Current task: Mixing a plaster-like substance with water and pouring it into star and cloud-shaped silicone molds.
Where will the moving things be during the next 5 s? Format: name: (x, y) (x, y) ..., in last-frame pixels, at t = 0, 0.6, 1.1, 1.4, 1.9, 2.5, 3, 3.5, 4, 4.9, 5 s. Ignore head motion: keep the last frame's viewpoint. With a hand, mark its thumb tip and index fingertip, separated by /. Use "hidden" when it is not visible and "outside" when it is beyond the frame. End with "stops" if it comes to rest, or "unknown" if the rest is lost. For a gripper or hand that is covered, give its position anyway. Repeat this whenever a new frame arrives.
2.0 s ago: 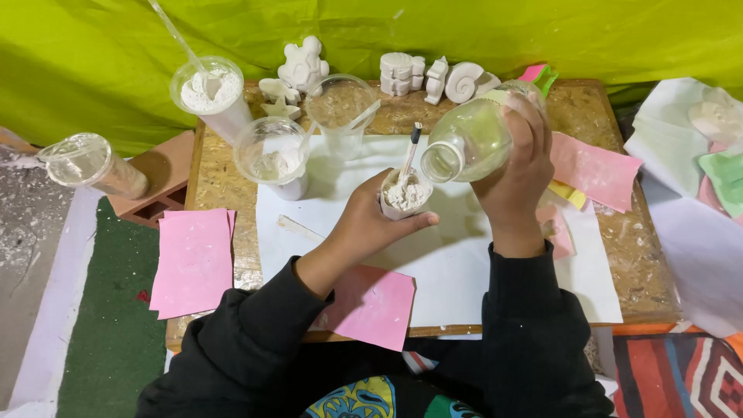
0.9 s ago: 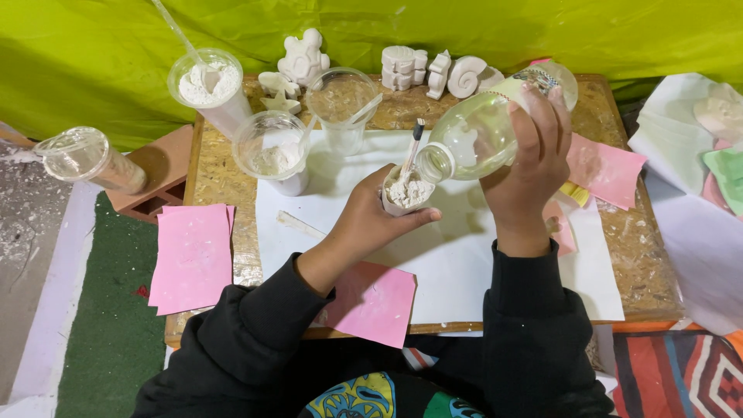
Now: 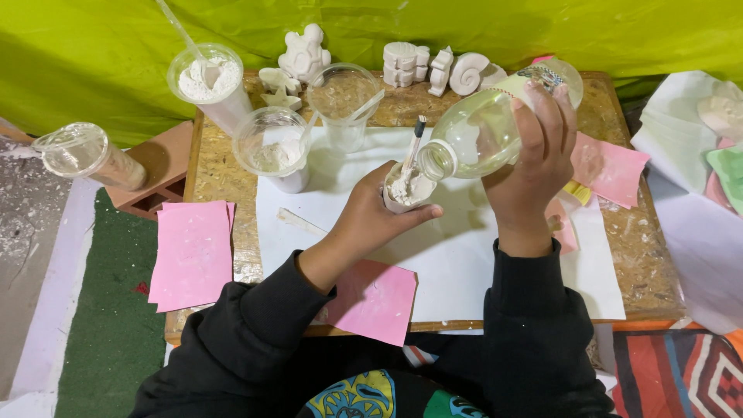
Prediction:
clear plastic water bottle: (495, 124) (493, 125) (501, 115) (521, 102) (540, 89) stops
small plaster mixing cup: (409, 188) (406, 188) (409, 191) (408, 191) (417, 195) (420, 199) (420, 204) (410, 201) stops
black-tipped stirring stick: (413, 146) (412, 145) (411, 151) (412, 150) (424, 159) (425, 168) (442, 187) (432, 200) (436, 184) (457, 178) (455, 182)
left hand: (446, 209)/(413, 187) (444, 207)/(412, 187) (441, 215)/(419, 188) (439, 214)/(420, 187) (436, 220)/(426, 184) (430, 226)/(429, 191) (437, 230)/(435, 194) (431, 225)/(429, 194) (425, 219)/(423, 188) stops
right hand: (479, 125)/(518, 104) (475, 127)/(516, 103) (465, 130)/(543, 94) (483, 123)/(567, 87) (494, 109)/(570, 83) (432, 169)/(426, 139) (433, 187)/(442, 179) (420, 196)/(428, 195) (432, 178)/(438, 178) (462, 171)/(474, 168) (450, 176)/(465, 173)

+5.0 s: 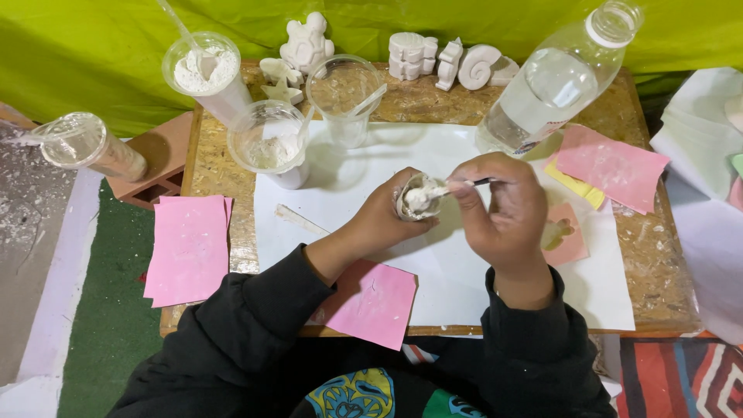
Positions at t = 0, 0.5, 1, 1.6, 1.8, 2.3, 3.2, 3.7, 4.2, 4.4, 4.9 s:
clear plastic water bottle: (554, 85) (554, 85) (554, 85) (551, 82) (546, 88) (507, 117) (506, 126) (508, 125) (509, 125) (510, 126) (503, 128)
small plaster mixing cup: (417, 199) (413, 203) (415, 192) (415, 187) (413, 184) (410, 182) (406, 178) stops
black-tipped stirring stick: (457, 186) (430, 187) (443, 165) (431, 143) (427, 137) (420, 131) (415, 126) stops
left hand: (431, 218)/(430, 187) (433, 224)/(432, 195) (427, 216)/(426, 184) (429, 213)/(428, 169) (426, 211)/(423, 169) (429, 210)/(420, 164) (423, 202)/(413, 159) stops
right hand: (452, 179)/(469, 177) (424, 182)/(430, 176) (432, 165)/(449, 128) (499, 103)/(586, 80) (500, 120)/(598, 84) (472, 123)/(547, 95) (483, 123)/(527, 107) (488, 130)/(523, 107) (489, 124)/(523, 107) (487, 125)/(522, 109) (483, 128)/(517, 109)

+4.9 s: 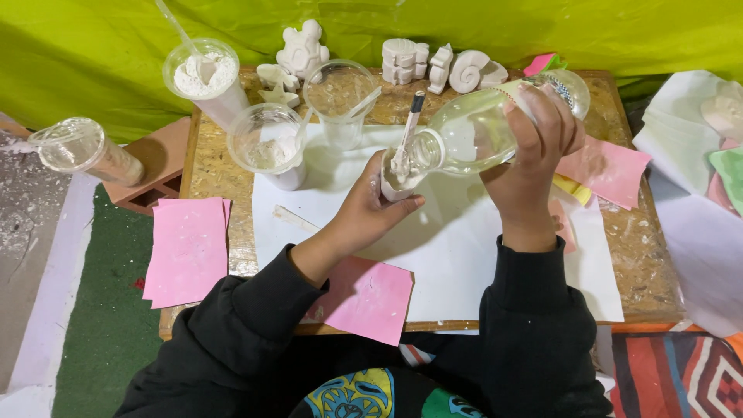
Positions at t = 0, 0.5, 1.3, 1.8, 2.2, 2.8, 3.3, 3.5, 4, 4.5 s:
clear plastic water bottle: (495, 125) (500, 107) (533, 85) stops
small plaster mixing cup: (402, 175) (407, 180) (417, 197) (413, 200) (407, 199) (407, 197) (416, 200) (411, 200) (412, 192) (405, 190)
black-tipped stirring stick: (410, 125) (416, 136) (434, 162) (439, 172) (427, 190) (432, 191) (442, 174) (430, 187) (439, 181) (433, 190)
left hand: (420, 199)/(408, 155) (425, 205)/(416, 165) (436, 221)/(426, 192) (429, 226)/(425, 194) (433, 225)/(426, 196) (430, 216)/(422, 189) (430, 219)/(425, 193) (427, 216)/(423, 190) (424, 207)/(421, 180) (420, 204)/(417, 179)
right hand: (475, 126)/(507, 107) (462, 130)/(537, 85) (486, 107)/(585, 81) (424, 176)/(437, 155) (416, 188)/(415, 191) (426, 185)/(421, 199) (434, 162)/(435, 175) (418, 181)/(417, 194) (430, 174)/(431, 181) (426, 188)/(418, 202)

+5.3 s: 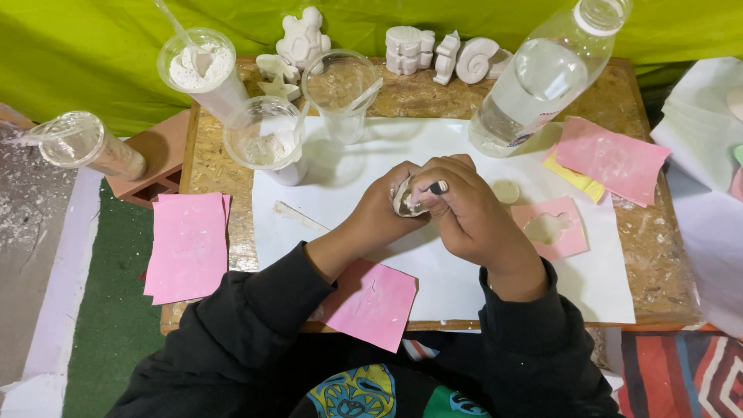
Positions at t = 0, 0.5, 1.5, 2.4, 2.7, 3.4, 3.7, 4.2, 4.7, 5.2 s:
black-tipped stirring stick: (428, 193) (442, 176) (432, 186) (423, 189) (427, 177) (424, 180) (436, 175) (424, 182) (432, 179) (438, 179)
left hand: (424, 213)/(426, 188) (426, 212)/(425, 183) (423, 205)/(420, 179) (428, 210)/(423, 180) (432, 213)/(427, 182) (431, 212)/(424, 179) (428, 209)/(421, 181) (430, 214)/(421, 176) stops
right hand: (421, 191)/(415, 200) (436, 172)/(433, 182) (419, 178)/(420, 192) (406, 187)/(410, 194) (413, 173)/(415, 174) (409, 175)/(411, 181) (423, 168)/(425, 178) (412, 177)/(410, 180) (417, 172)/(416, 188) (432, 172)/(432, 177)

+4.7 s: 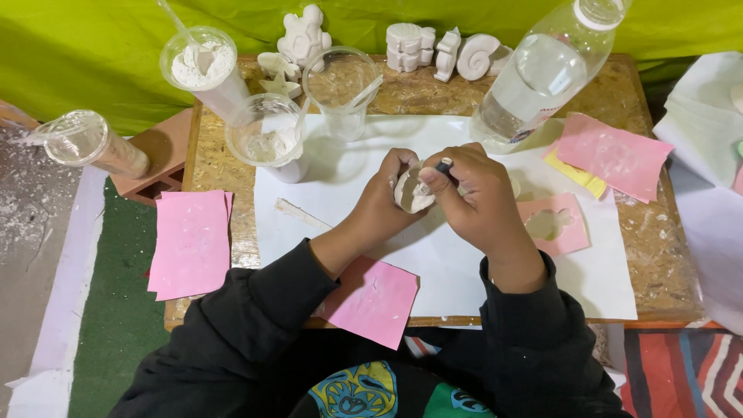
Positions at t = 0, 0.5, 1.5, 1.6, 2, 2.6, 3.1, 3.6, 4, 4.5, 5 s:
small plaster mixing cup: (412, 189) (420, 190) (414, 191) (418, 191) (414, 191) (412, 189) (423, 187) (417, 187) (411, 174) (422, 187) (417, 184)
black-tipped stirring stick: (437, 173) (442, 173) (431, 182) (436, 181) (433, 184) (430, 177) (451, 166) (444, 177) (464, 165) (455, 166) (447, 168)
left hand: (427, 200)/(418, 166) (434, 204)/(421, 171) (435, 206)/(425, 170) (438, 203)/(428, 171) (442, 211)/(440, 176) (440, 207)/(434, 179) (440, 203)/(434, 176) (442, 206)/(435, 178) (433, 191)/(427, 169) (443, 200)/(432, 174) (438, 200)/(432, 174)
right hand: (421, 167)/(420, 183) (437, 166)/(437, 172) (417, 179)/(414, 188) (421, 180)/(419, 186) (420, 179)/(422, 188) (413, 173)/(415, 179) (445, 156)/(441, 164) (432, 173)/(428, 181) (470, 158)/(454, 168) (449, 158)/(448, 166) (438, 159)/(437, 171)

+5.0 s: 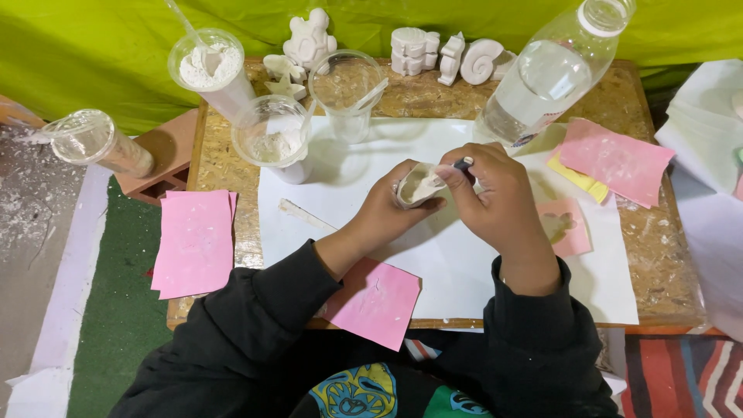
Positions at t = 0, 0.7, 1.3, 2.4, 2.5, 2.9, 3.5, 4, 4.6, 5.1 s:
black-tipped stirring stick: (449, 172) (447, 173) (443, 176) (441, 175) (433, 183) (438, 178) (430, 182) (441, 168) (437, 178) (433, 182)
right hand: (440, 163)/(439, 174) (434, 165)/(433, 178) (431, 166)/(432, 179) (428, 165)/(428, 179) (420, 173)/(419, 190) (424, 169)/(425, 185) (415, 174)/(416, 184) (432, 159)/(430, 170) (424, 167)/(430, 186) (419, 173)/(423, 186)

